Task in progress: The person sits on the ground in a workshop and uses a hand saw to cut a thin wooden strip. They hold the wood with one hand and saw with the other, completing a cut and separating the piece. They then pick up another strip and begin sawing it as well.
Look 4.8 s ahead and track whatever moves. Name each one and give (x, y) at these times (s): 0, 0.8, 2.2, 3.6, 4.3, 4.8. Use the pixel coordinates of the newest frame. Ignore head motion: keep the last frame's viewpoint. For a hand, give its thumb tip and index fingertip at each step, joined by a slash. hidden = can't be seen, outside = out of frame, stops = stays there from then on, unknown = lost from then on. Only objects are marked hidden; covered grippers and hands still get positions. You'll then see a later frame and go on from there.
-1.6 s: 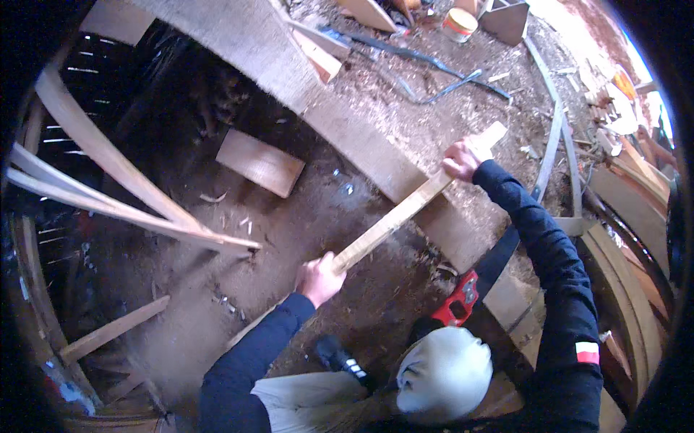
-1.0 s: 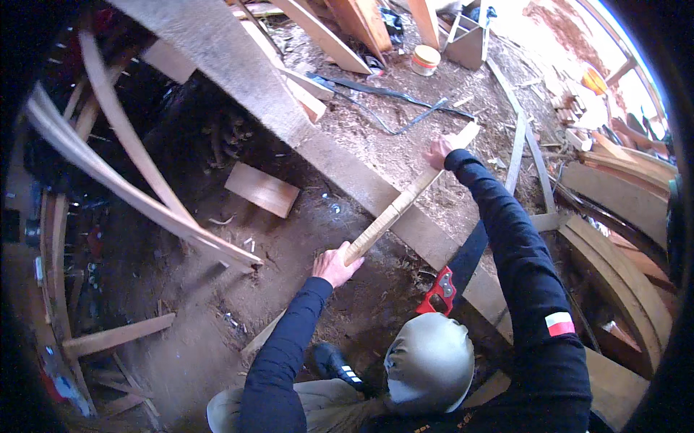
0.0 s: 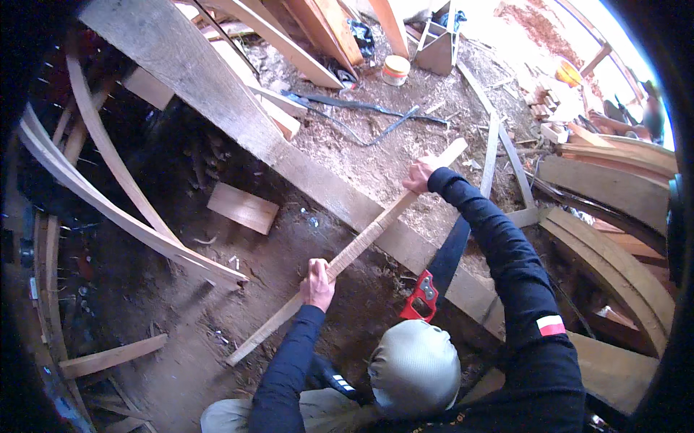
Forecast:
thin wooden strip: (345, 258) (329, 289) (295, 268) (267, 306) stops
short wooden piece: hidden (429, 210) (354, 244) (328, 298) (312, 309) (296, 327)
hand saw with red handle: (439, 273) (439, 273) (439, 273) (443, 265) (395, 252) (390, 239)
left hand: (336, 275)/(325, 264) (348, 287)/(336, 281) (300, 285)/(287, 276) (340, 315)/(337, 308) (329, 326)/(325, 326) (313, 359)/(321, 348)
right hand: (409, 182)/(421, 179) (425, 202)/(428, 198) (349, 260)/(345, 244) (410, 300)/(428, 306) (396, 305)/(403, 303) (392, 295)/(400, 293)

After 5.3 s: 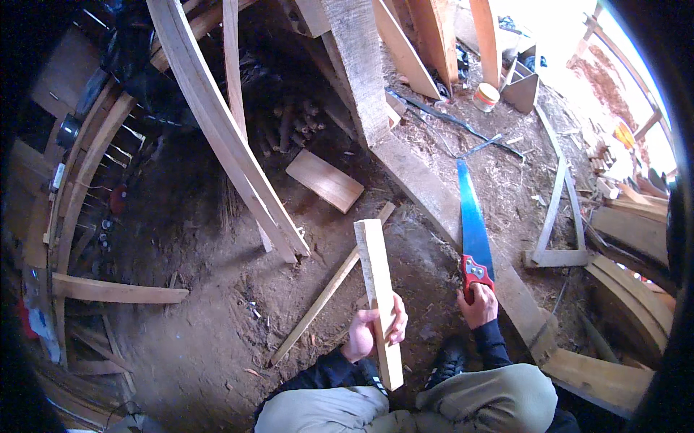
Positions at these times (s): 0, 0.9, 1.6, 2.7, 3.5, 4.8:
short wooden piece: (380, 301) (373, 279) (380, 283) (413, 277) (437, 274) (416, 275)
left hand: (374, 309)/(400, 310) (393, 289)/(375, 273) (396, 305)/(377, 274) (415, 310)/(413, 292) (436, 297)/(430, 290) (411, 285)/(410, 287)
right hand: (460, 293)/(472, 291) (447, 307)/(452, 298) (412, 336)/(403, 329) (400, 325)/(399, 304) (434, 307)/(429, 315) (408, 312)/(408, 303)

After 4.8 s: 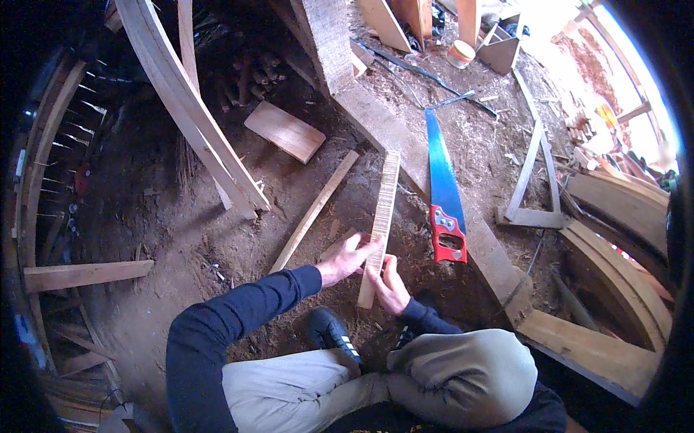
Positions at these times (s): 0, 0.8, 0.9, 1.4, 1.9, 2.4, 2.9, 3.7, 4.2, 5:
short wooden piece: (381, 227) (375, 186) (384, 183) (368, 186) (363, 176) (362, 181) (364, 182) (364, 179) (361, 179) (357, 178)
hand saw with red handle: (444, 193) (441, 191) (449, 191) (469, 195) (454, 199) (442, 202) (439, 206) (437, 192) (444, 198) (438, 191)
left hand: (375, 238)/(375, 241) (381, 203)/(364, 198) (381, 195)/(362, 190) (357, 198)/(351, 183) (386, 175)/(379, 169) (390, 178)/(377, 174) (393, 175)/(379, 172) (392, 175)/(380, 171) (386, 176)/(372, 173) (385, 176)/(371, 174)
right hand: (374, 266)/(374, 257) (427, 254)/(437, 247) (429, 251)/(439, 247) (473, 251)/(471, 257) (461, 256)/(461, 258) (442, 257)/(450, 259) (425, 269)/(441, 266) (438, 248)/(444, 250) (446, 249)/(451, 255) (442, 254)/(444, 252)

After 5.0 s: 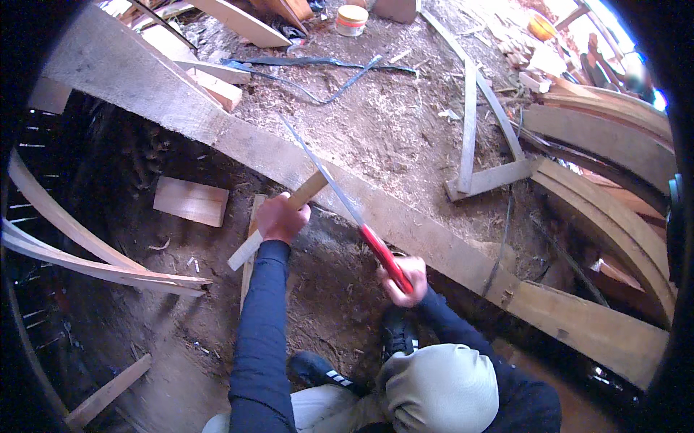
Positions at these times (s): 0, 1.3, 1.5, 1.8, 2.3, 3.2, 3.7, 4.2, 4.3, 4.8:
hand saw with red handle: (355, 219) (364, 227) (364, 230) (363, 229) (348, 213) (355, 214) (375, 224) (379, 213) (377, 213) (371, 215)

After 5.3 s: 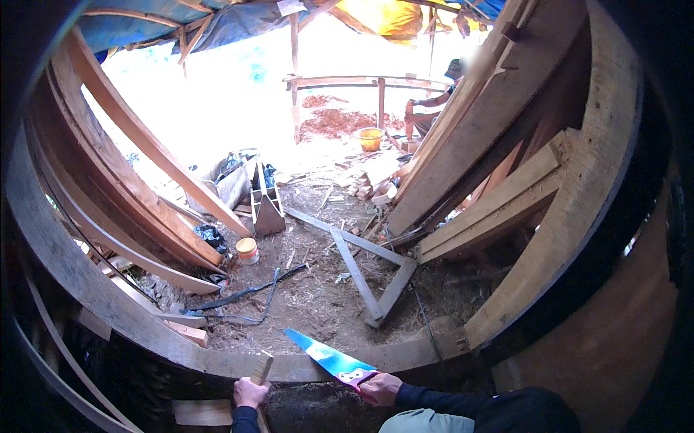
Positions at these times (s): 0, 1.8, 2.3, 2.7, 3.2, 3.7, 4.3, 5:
short wooden piece: (253, 390) (259, 399) (209, 410) stops
left hand: (267, 384)/(257, 387) outside outside (220, 399)/(250, 406) (90, 404)/(100, 412) (120, 416)/(116, 415) (110, 419)/(98, 415) (97, 427)/(96, 427)
right hand: (363, 396)/(368, 391) (274, 409)/(262, 394) (226, 413)/(213, 396) (267, 425)/(262, 420) (261, 386)/(260, 378) (272, 363)/(269, 356) (276, 349)/(272, 345) (266, 373)/(263, 365)

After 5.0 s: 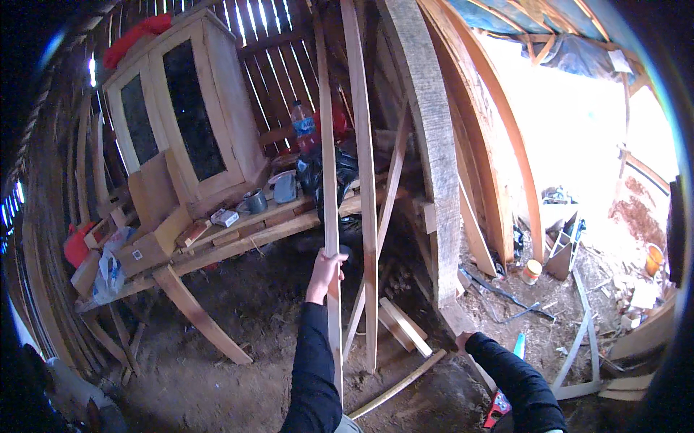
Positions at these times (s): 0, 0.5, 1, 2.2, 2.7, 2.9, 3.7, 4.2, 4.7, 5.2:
long wooden strip: (330, 206) (309, 208) (233, 210) (215, 189) (397, 170) (507, 235) (390, 369) (365, 373) (444, 335) (457, 314)
left hand: (347, 255)/(342, 254) (322, 254)/(316, 257) (246, 322)/(236, 316) (247, 424)/(240, 427) (276, 379)/(268, 379) (292, 371)/(285, 369) (300, 390)/(292, 384) (296, 391)/(292, 381) (291, 390)/(273, 381) (296, 360)/(289, 345)
right hand: (459, 352)/(464, 347) (454, 348)/(459, 339) (424, 332)/(439, 332) (393, 261)/(376, 263) (532, 181)/(480, 162) (573, 194)/(531, 176) (533, 286)/(522, 288) (529, 300)/(518, 298) (523, 289)/(512, 291) (519, 287)/(502, 288)

